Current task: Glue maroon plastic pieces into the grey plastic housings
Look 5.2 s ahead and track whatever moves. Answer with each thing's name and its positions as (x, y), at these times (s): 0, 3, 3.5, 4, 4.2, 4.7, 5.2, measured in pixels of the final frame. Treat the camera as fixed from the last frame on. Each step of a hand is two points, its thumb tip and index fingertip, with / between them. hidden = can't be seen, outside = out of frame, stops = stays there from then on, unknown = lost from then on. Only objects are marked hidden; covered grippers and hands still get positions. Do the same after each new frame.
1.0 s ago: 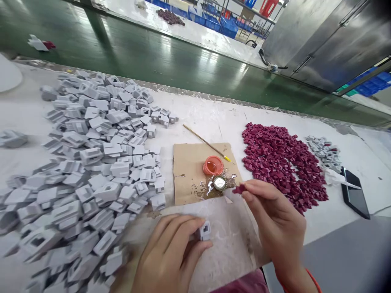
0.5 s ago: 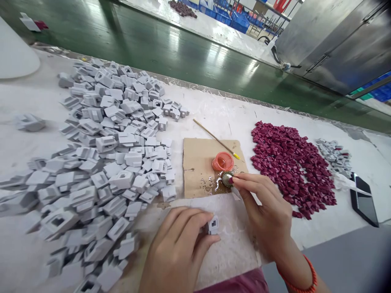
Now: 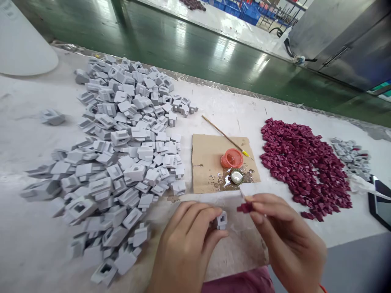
grey plastic housing: (222, 220) (144, 39) stops
maroon plastic piece: (245, 208) (152, 43) stops
grey plastic housing: hidden hidden (230, 240) (227, 236) (222, 225) (218, 222) (214, 226)
maroon plastic piece: hidden (294, 208) (271, 193) (259, 184) (247, 178) (241, 177) (224, 218)
right hand: (252, 211)/(251, 208) (303, 202)/(282, 198) (280, 196)/(267, 181) (261, 190)/(266, 178) (254, 184)/(247, 176) (250, 183)/(242, 175) (234, 225)/(229, 218)

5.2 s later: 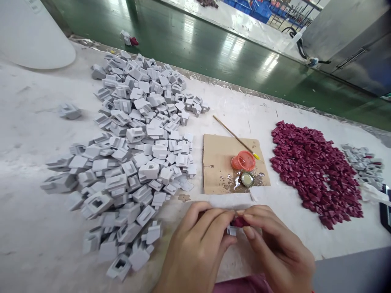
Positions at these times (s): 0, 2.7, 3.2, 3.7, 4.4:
grey plastic housing: (232, 230) (217, 26) stops
maroon plastic piece: (239, 221) (224, 31) stops
grey plastic housing: hidden hidden hidden (239, 237) (235, 221)
maroon plastic piece: hidden hidden (312, 197) (268, 178) (259, 181)

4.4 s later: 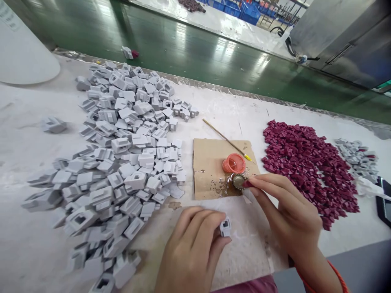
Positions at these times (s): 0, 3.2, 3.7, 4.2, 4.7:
grey plastic housing: (225, 227) (74, 8) stops
maroon plastic piece: (247, 184) (87, 10) stops
grey plastic housing: hidden hidden (231, 228) (232, 231) (226, 238)
maroon plastic piece: hidden (260, 198) (263, 189) (246, 178) (240, 180)
right hand: (255, 191)/(248, 184) (302, 212)/(299, 197) (287, 191)/(282, 185) (261, 187)/(257, 180) (251, 186)/(242, 182)

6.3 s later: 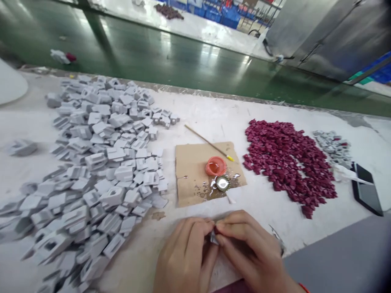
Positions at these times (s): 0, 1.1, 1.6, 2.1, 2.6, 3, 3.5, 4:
grey plastic housing: (214, 235) (196, 81) stops
grey plastic housing: hidden hidden outside (169, 268) (226, 238) stops
maroon plastic piece: hidden hidden hidden (287, 211) (239, 184) (226, 185) (242, 221) (238, 230)
left hand: (211, 235)/(218, 235) (206, 85)/(202, 77) outside unknown

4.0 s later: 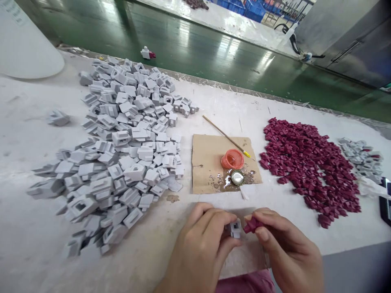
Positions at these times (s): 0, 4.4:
grey plastic housing: (235, 229) (157, 43)
left hand: (233, 237)/(236, 224) (233, 250)/(235, 232)
right hand: (255, 227)/(254, 217) (248, 180)/(242, 176)

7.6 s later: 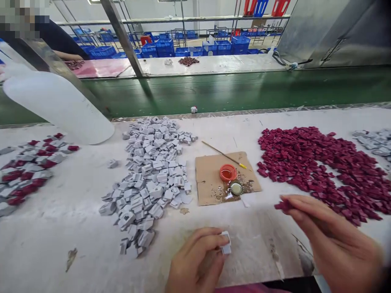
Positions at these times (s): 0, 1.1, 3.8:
grey plastic housing: (225, 243) (226, 234) (198, 101)
maroon plastic piece: hidden (246, 200) (202, 102)
left hand: (222, 255)/(228, 244) (234, 245)/(234, 231) (164, 206)/(176, 205)

